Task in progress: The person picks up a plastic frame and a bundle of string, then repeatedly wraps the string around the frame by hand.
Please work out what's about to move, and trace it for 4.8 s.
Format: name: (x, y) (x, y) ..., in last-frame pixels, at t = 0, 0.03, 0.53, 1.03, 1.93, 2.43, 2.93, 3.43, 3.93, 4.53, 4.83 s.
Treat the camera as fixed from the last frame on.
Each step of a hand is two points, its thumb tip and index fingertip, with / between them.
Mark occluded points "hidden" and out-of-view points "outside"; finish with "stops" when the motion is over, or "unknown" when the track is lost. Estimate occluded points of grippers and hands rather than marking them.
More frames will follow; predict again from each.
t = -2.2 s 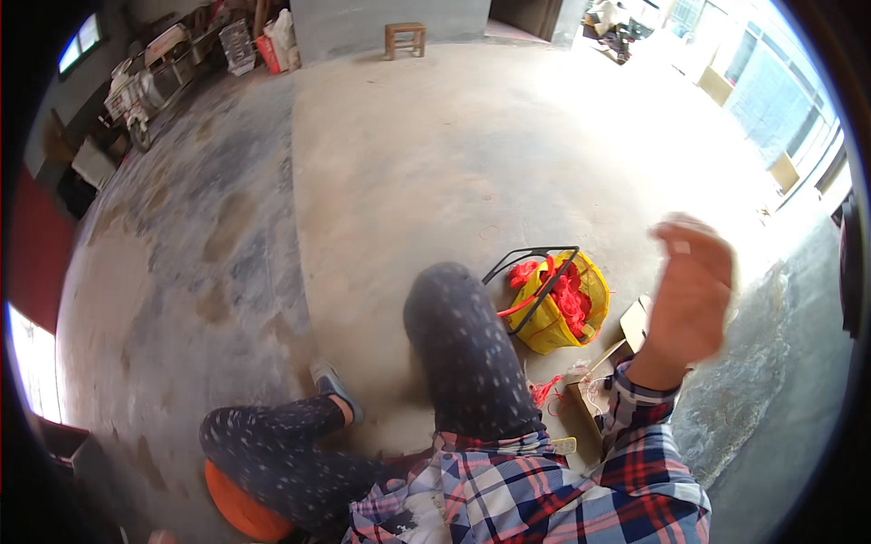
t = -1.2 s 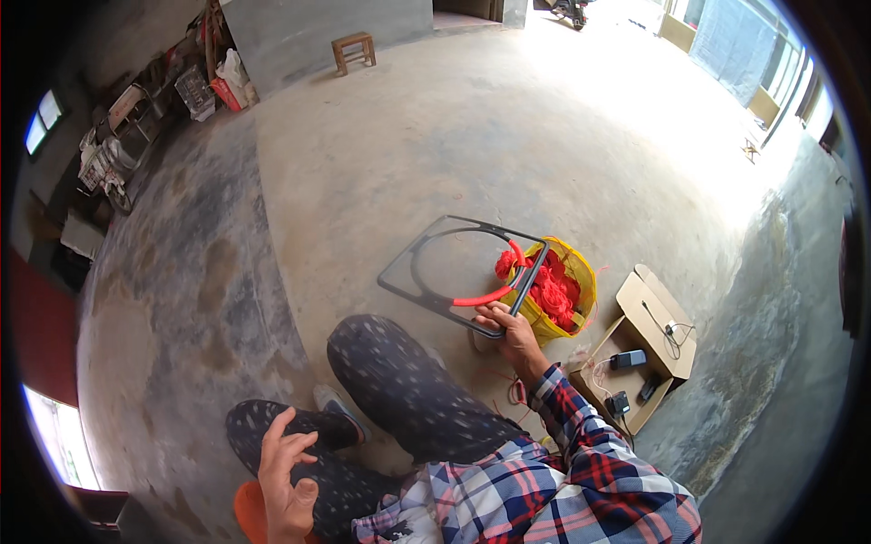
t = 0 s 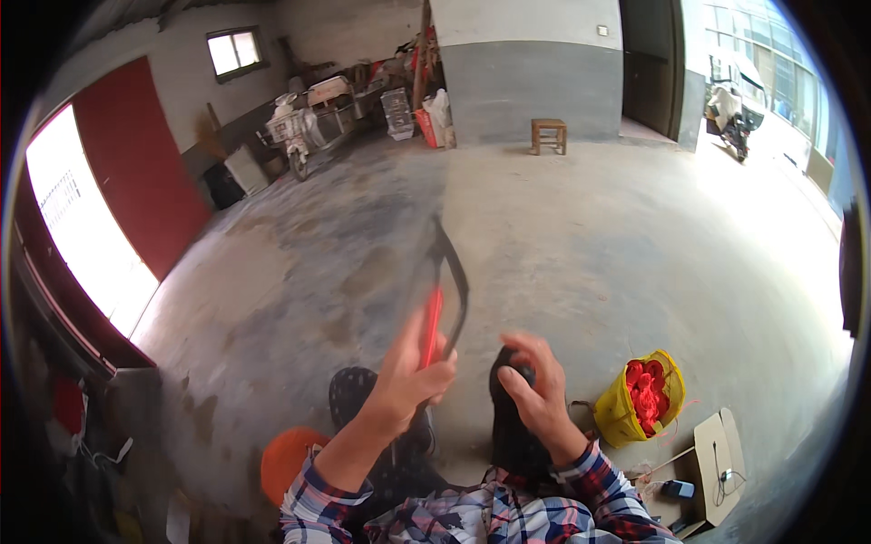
black plastic frame with ring: (442, 306) (436, 308) (387, 402) (379, 412) (379, 419) (419, 414) (463, 442) (408, 408) (400, 417) (377, 418) (415, 420)
bundle of red string: (455, 347) (451, 346) (425, 448) (463, 473) (499, 463) (432, 412) (440, 461) (402, 440) (519, 395) (478, 471) (404, 404)
left hand: (466, 366)/(448, 305) (447, 373)/(443, 314) (291, 425)/(370, 392) (308, 396)/(351, 390) (334, 405)/(348, 433) (383, 438)/(410, 426) (376, 422)/(422, 423) (351, 428)/(379, 407) (361, 442)/(367, 411) (323, 437)/(361, 428) (357, 443)/(396, 445)
right hand: (491, 383)/(500, 343) (496, 364)/(509, 324) (419, 473)/(397, 428) (437, 483)/(415, 464) (478, 436)/(444, 439) (396, 395)/(392, 394) (397, 447)/(361, 436) (406, 449)/(399, 407) (516, 352)/(488, 337) (428, 461)/(439, 440) (379, 384)/(375, 377)

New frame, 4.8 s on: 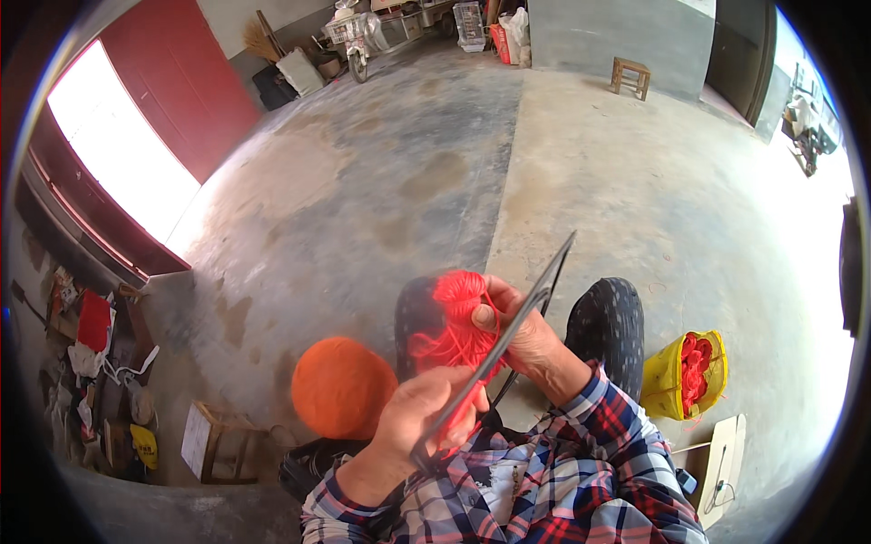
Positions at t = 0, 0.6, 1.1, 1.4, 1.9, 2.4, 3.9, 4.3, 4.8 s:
black plastic frame with ring: (497, 354) (454, 335) (430, 335) (422, 338) (481, 357) (458, 333) (530, 384) (461, 336) (439, 340)
bundle of red string: (460, 324) (424, 348) (641, 320) (551, 381) (467, 333) (429, 361) (463, 399) (430, 356) (548, 343)
left hand: (439, 380)/(482, 386) (396, 353)/(429, 332) (394, 363)/(405, 322) (371, 356)/(390, 340) (420, 383)/(465, 370) (406, 356)/(470, 351) (448, 363)/(488, 359) (386, 359)/(426, 339) (396, 371)/(413, 336)
right hand: (471, 306)/(463, 296) (478, 398)/(474, 347) (657, 265)/(638, 263) (547, 348)/(536, 353) (465, 322)/(458, 311) (487, 385)/(470, 339) (458, 371)/(444, 377) (477, 410)/(469, 359) (572, 311)/(551, 289)

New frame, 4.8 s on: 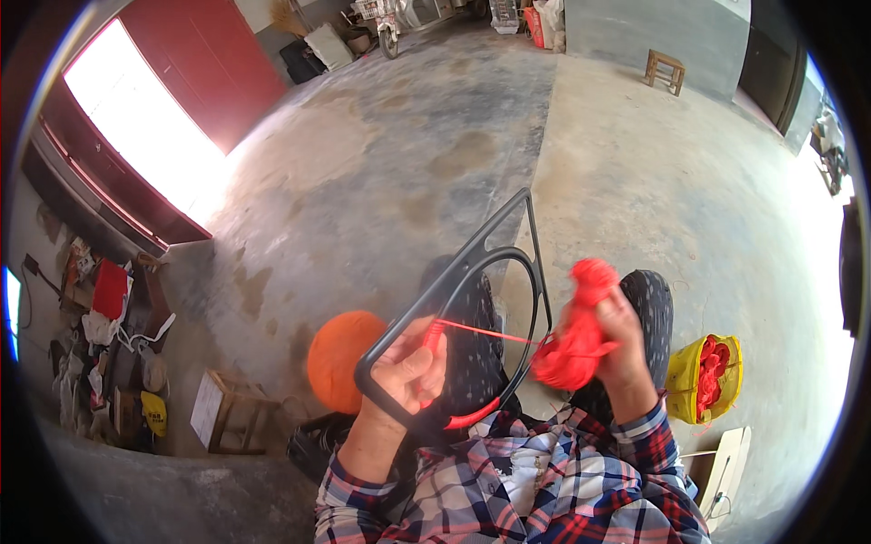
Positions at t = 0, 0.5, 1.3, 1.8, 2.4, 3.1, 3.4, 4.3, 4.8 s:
black plastic frame with ring: (465, 321) (529, 340) (489, 320) (463, 319) (555, 369) (474, 317) (465, 323) (432, 329) (544, 370)
bundle of red string: (576, 330) (480, 298) (479, 341) (531, 353) (487, 377) (546, 328) (539, 352) (539, 385) (479, 389)
left hand: (420, 352)/(439, 315) (453, 347)/(517, 357) (468, 373)/(465, 317) (410, 336)/(438, 316) (470, 358)/(527, 373) (447, 365)/(457, 311) (422, 354)/(431, 310) (372, 342)/(413, 334) (465, 358)/(521, 364)
right hand: (602, 300)/(581, 275) (487, 279)/(476, 275) (537, 368)/(539, 315) (526, 350)/(539, 323) (494, 374)/(480, 372) (620, 302)/(587, 264) (561, 324)/(545, 300) (524, 378)/(545, 357) (479, 363)/(467, 358)

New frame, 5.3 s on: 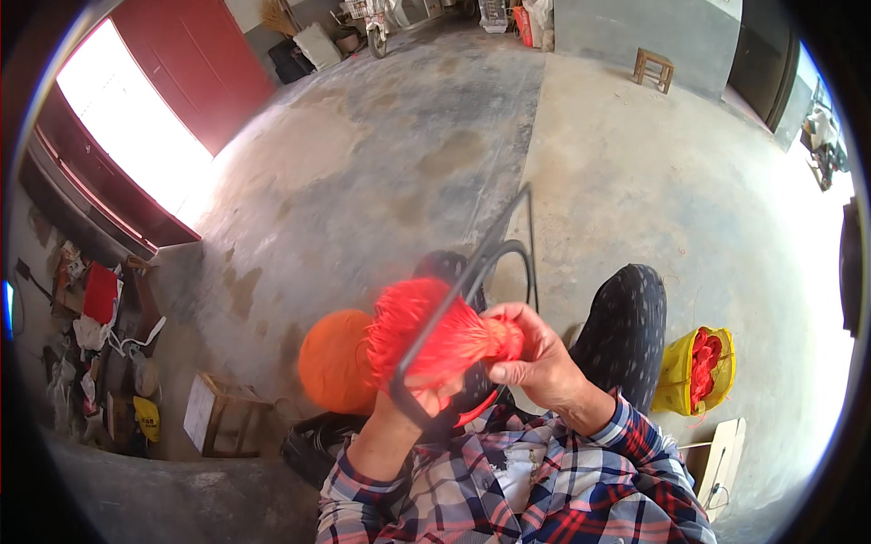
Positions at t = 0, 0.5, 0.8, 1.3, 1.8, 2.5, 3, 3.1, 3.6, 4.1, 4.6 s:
black plastic frame with ring: (470, 313) (436, 320) (426, 321) (428, 321) (432, 320) (470, 315) (555, 376) (549, 361) (490, 315) (451, 314) (425, 325)
bundle of red string: (435, 335) (646, 307) (595, 337) (574, 351) (573, 356) (510, 373) (496, 383) (487, 377) (450, 320) (649, 276) (590, 314)
left hand: (410, 334)/(442, 318) (385, 338)/(396, 303) (365, 315)/(395, 319) (366, 319)/(389, 344) (371, 316)/(404, 329) (426, 327)/(462, 333) (491, 363)/(525, 372) (474, 358)/(519, 375) (460, 353)/(465, 339) (394, 339)/(417, 297) (367, 341)/(374, 307)
right hand: (487, 378)/(481, 319) (672, 250)/(646, 251) (609, 288)/(581, 303) (579, 301)/(558, 321) (573, 313)/(555, 328) (489, 353)/(492, 346) (505, 389)/(462, 375) (487, 340)/(454, 320) (473, 382)/(471, 333) (666, 227)/(630, 222) (622, 275)/(593, 271)

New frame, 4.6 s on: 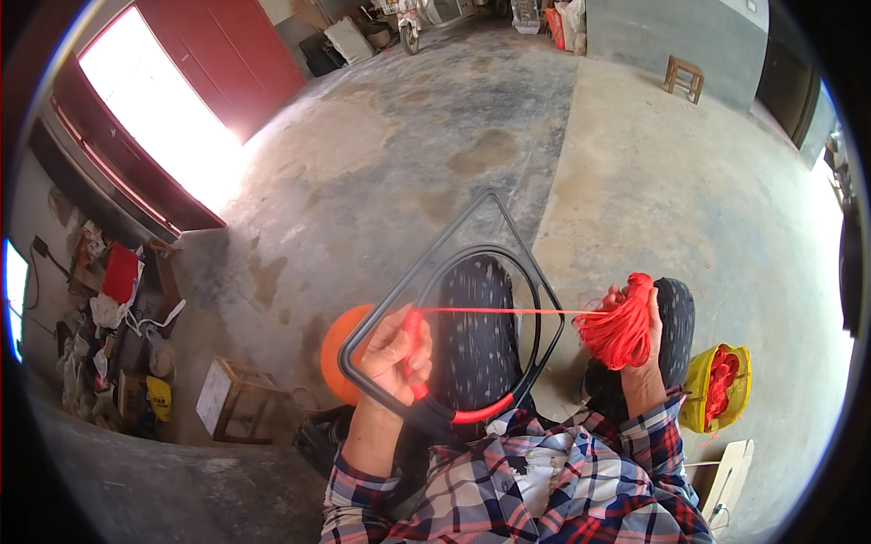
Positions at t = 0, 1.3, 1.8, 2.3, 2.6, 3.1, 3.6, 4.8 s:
black plastic frame with ring: (460, 324) (515, 319) (509, 317) (507, 314) (485, 316) (509, 314) (577, 356) (501, 312)
bundle of red string: (621, 324) (477, 345) (510, 341) (514, 329) (692, 287) (524, 355) (518, 359) (524, 363)
left hand: (400, 336)/(408, 302) (478, 340)/(501, 324) (466, 341)/(473, 303) (463, 332)/(479, 309) (440, 342)/(461, 293) (472, 334)/(509, 322) (498, 348)/(554, 346) (454, 332)/(488, 310)
right hand: (655, 287)/(627, 280) (529, 350)/(511, 308) (668, 297)/(659, 267) (556, 357)/(548, 301) (734, 250)/(692, 226) (512, 331)/(511, 318) (523, 313)/(495, 287) (516, 356)/(530, 332)

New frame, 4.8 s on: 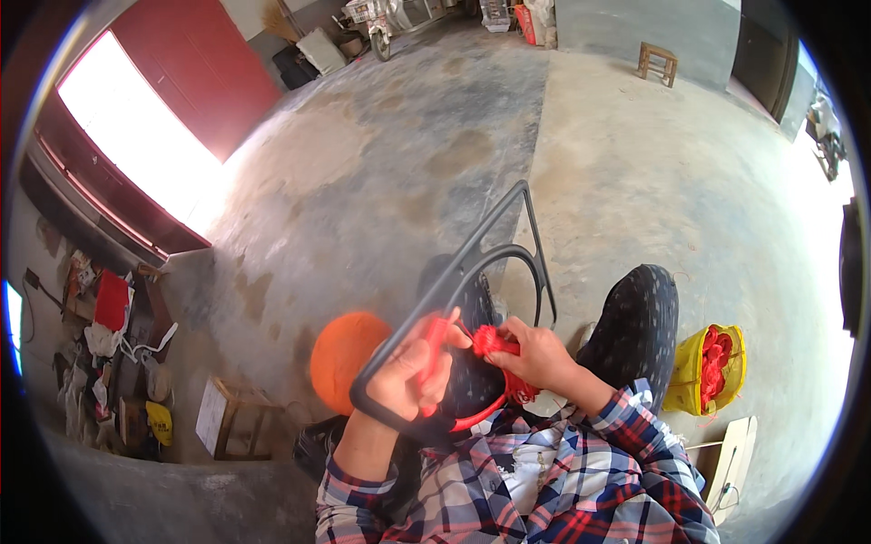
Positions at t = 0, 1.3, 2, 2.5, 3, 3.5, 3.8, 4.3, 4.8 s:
black plastic frame with ring: (465, 316) (472, 322) (480, 324) (451, 327) (529, 351) (467, 316) (478, 317) (471, 321) (448, 319)
bundle of red string: (504, 362) (424, 349) (509, 345) (545, 343) (468, 312) (427, 337) (463, 337) (581, 289) (528, 356)
left hand: (419, 340)/(454, 315) (392, 335)/(421, 316) (454, 388)/(454, 316) (416, 354)/(426, 316) (437, 348)/(516, 371) (446, 370)/(443, 312) (448, 350)/(459, 305) (439, 361)/(450, 305) (399, 326)/(437, 317)
right hand: (495, 356)/(506, 331) outside (569, 345)/(560, 287) (547, 312)/(545, 301) (481, 290)/(458, 285) (505, 407)/(477, 348) (521, 370)/(528, 316) (637, 246)/(610, 226) (568, 320)/(535, 294)

